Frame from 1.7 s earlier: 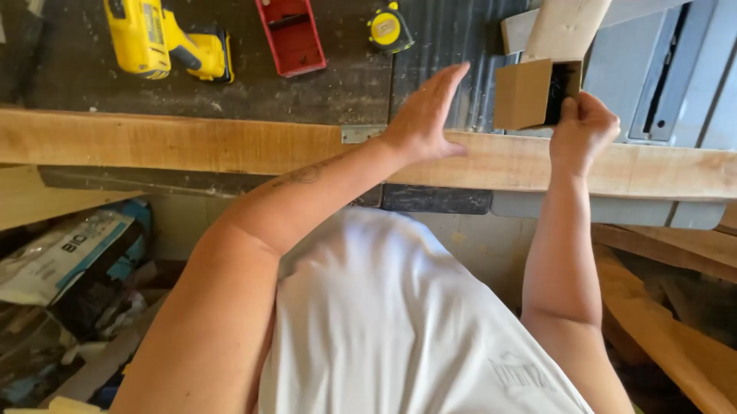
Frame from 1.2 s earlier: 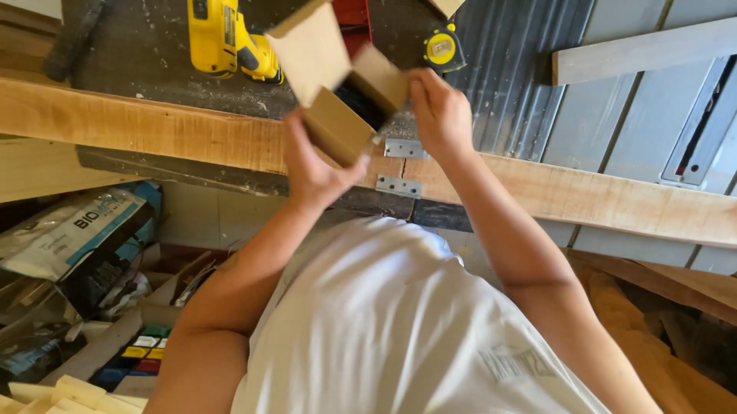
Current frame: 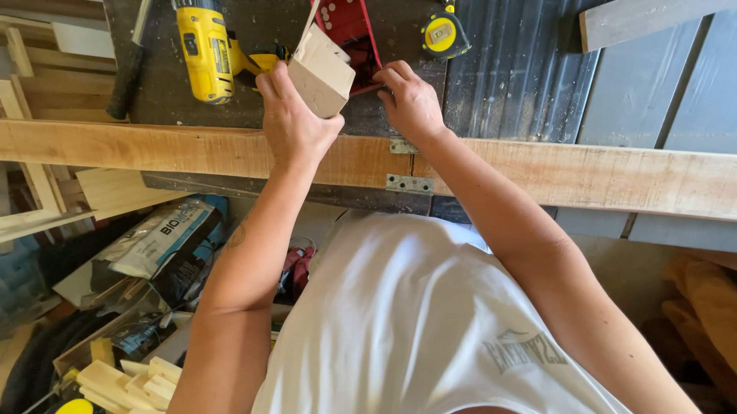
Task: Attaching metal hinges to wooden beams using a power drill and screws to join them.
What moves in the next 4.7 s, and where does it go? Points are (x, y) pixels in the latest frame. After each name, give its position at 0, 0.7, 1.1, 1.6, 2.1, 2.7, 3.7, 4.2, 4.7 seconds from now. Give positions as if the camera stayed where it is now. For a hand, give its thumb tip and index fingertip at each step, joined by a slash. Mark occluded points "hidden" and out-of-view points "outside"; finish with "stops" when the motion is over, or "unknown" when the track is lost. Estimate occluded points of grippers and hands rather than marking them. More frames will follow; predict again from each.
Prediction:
small cardboard screw box: (320, 74) (320, 75) (301, 43) (316, 25) (311, 25) (320, 30) (297, 49) (286, 104) (317, 74)
left hand: (335, 115)/(286, 67) (333, 116)/(285, 69) (323, 83)/(263, 42) (329, 60)/(274, 6) (324, 58)/outside (330, 60)/outside (329, 94)/(258, 62) (316, 146)/(245, 120) (333, 122)/(276, 76)
right hand: (383, 91)/(377, 78) (385, 92)/(378, 79) (384, 95)/(379, 80) (395, 99)/(394, 81) stops

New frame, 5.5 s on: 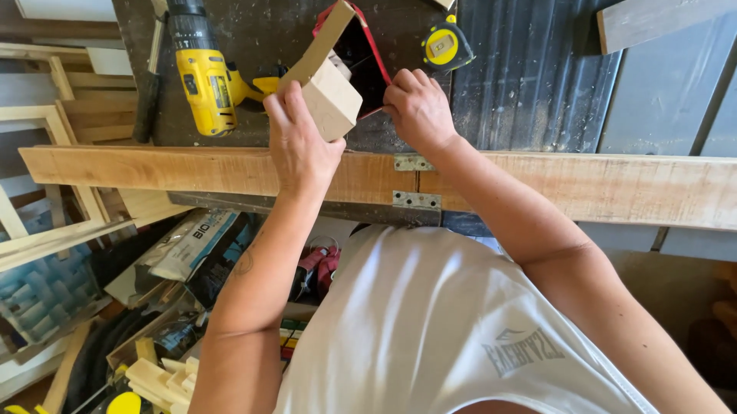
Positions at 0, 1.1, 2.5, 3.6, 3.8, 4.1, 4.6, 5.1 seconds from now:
small cardboard screw box: (326, 92) (307, 79) (298, 59) (315, 73) stops
red plastic screw tray: (360, 63) (356, 63) (383, 75) (404, 93) stops
left hand: (338, 140)/(295, 89) (325, 120)/(272, 73) (338, 93)/(264, 77) (348, 131)/(315, 105) (391, 178)/(389, 152) (407, 170)/(410, 151) (410, 163)/(412, 149) (407, 164)/(415, 143)
right hand: (381, 107)/(391, 104) (374, 110)/(387, 104) (395, 131)/(412, 106) (429, 145)/(435, 138) (433, 178)/(426, 155) (428, 174)/(428, 154) (427, 172)/(428, 163) (426, 101)/(422, 87)

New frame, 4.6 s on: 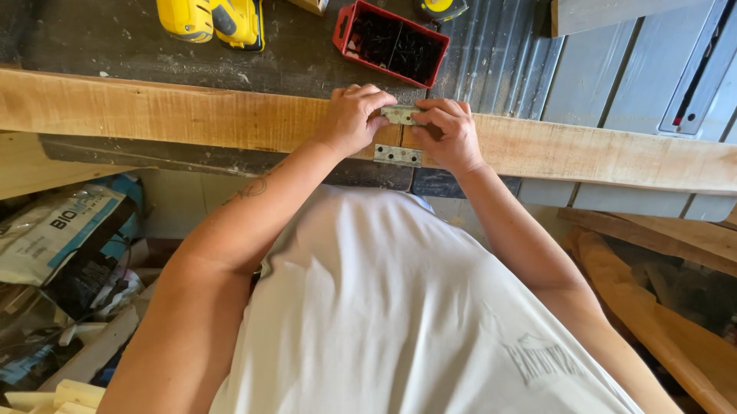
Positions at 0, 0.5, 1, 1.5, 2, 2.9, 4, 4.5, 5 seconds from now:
yellow cordless drill: (198, 20) (198, 20) (198, 20) (203, 12) (66, 80) (334, 191) (455, 117) (459, 112) (455, 110)
black screw: hidden hidden hidden (453, 113) (448, 112) (423, 138) hidden hidden hidden
left hand: (388, 123)/(394, 107) (387, 122)/(397, 101) (294, 88)/(287, 86) (256, 5)/outside (160, 96)/(123, 69) (331, 205)/(322, 180) (395, 124)/(382, 120) (393, 118)/(382, 111) (387, 119)/(376, 110)
right hand: (410, 129)/(413, 119) (412, 58)/(411, 42) (421, 56)/(423, 55) (459, 111)/(453, 105) (446, 114)/(448, 105) (420, 134)/(419, 132) (404, 112)/(405, 101) (389, 169)/(402, 126) (390, 169)/(402, 126)

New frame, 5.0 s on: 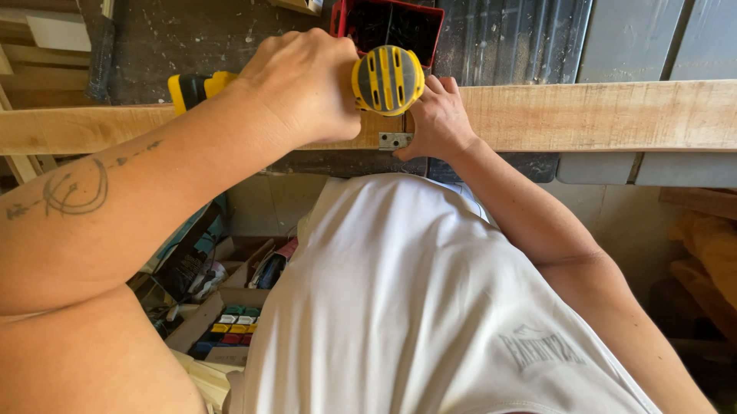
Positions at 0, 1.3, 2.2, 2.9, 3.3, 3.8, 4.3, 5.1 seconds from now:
yellow cordless drill: (387, 80) (386, 88) (267, 172) (282, 173) (274, 175) (287, 165) (340, 116) (413, 83)
black screw: hidden hidden hidden (428, 40) (425, 48) (416, 94) hidden hidden
left hand: (341, 101)/(335, 93) (345, 110)/(339, 108) (276, 196)/(270, 188) (290, 198)/(282, 192) (291, 195)/(282, 194) (310, 185)/(307, 174) (324, 138)/(302, 152) (358, 109)/(355, 104)
right hand: (400, 154)/(407, 109) (400, 153)/(412, 109) (415, 36)/(417, 30) (430, 36)/(424, 41) (433, 49)/(418, 45) (419, 94)/(414, 91) (424, 91)/(416, 90) (433, 88)/(425, 96)

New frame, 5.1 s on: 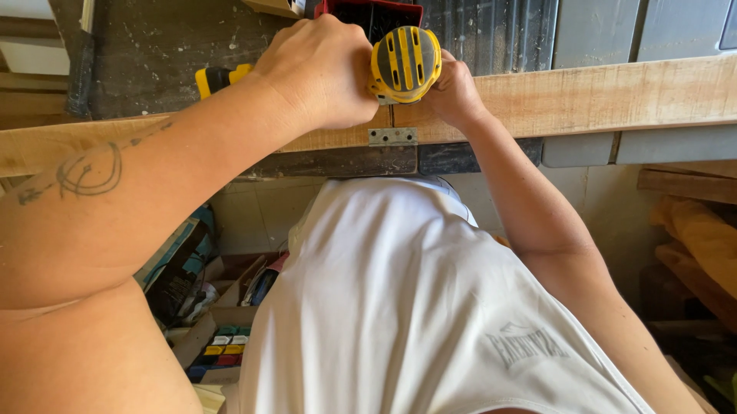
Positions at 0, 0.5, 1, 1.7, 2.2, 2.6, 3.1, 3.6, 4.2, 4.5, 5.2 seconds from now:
yellow cordless drill: (403, 64) (411, 60) (420, 58) (417, 55) (418, 64) (413, 73) (263, 113) (247, 170) (266, 160) (271, 157) (307, 122)
black screw: hidden hidden hidden hidden hidden hidden hidden (409, 36) (379, 100) stops
left hand: (351, 94)/(347, 92) (360, 90)/(359, 81) (374, 89)/(366, 76) (380, 87)/(370, 66) (379, 91)/(371, 73) (372, 93)/(365, 81) (272, 143)/(263, 132) (262, 194)/(254, 193) (285, 182)/(287, 163) (288, 178)/(287, 162) (281, 150)/(268, 154)
right hand: (418, 82)/(412, 90) (406, 152)/(415, 91) (407, 151)/(416, 95) (406, 151)/(416, 99) (407, 152)/(414, 97) (406, 151)/(415, 97) (426, 43)/(422, 49) (408, 38)/(403, 33) (380, 101)/(370, 97) (379, 102)/(372, 98) (371, 104)/(363, 103)

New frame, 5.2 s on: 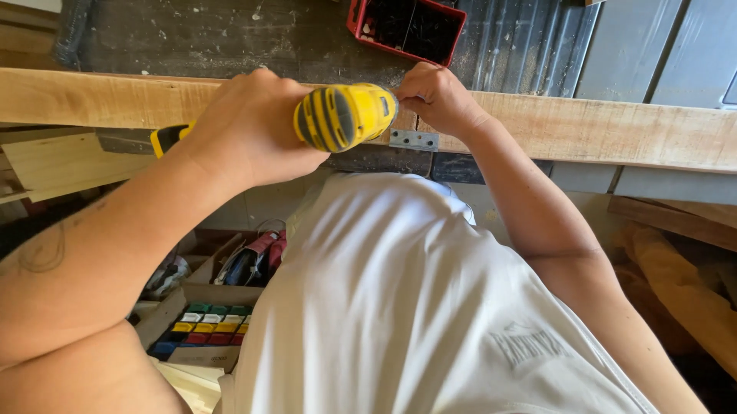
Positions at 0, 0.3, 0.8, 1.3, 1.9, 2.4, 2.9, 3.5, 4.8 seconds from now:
yellow cordless drill: (343, 116) (351, 109) (343, 104) (368, 92) (396, 90) (398, 93) (398, 105) (345, 123) (386, 107)
left hand: (312, 142)/(297, 144) (324, 134)/(289, 145) (321, 132)/(280, 142) (325, 120)/(307, 120) (347, 111)/(334, 113) (373, 108)/(359, 95) (359, 119)/(341, 124) (310, 146)/(304, 150) (368, 107)/(343, 124)
right hand: (396, 102)/(388, 100) (401, 100)/(393, 95) (404, 101)/(398, 97) (393, 98)/(387, 96) (405, 91)/(402, 86) (399, 131)/(373, 68) (442, 132)/(390, 66) (393, 101)/(392, 99) (416, 118)/(370, 89)

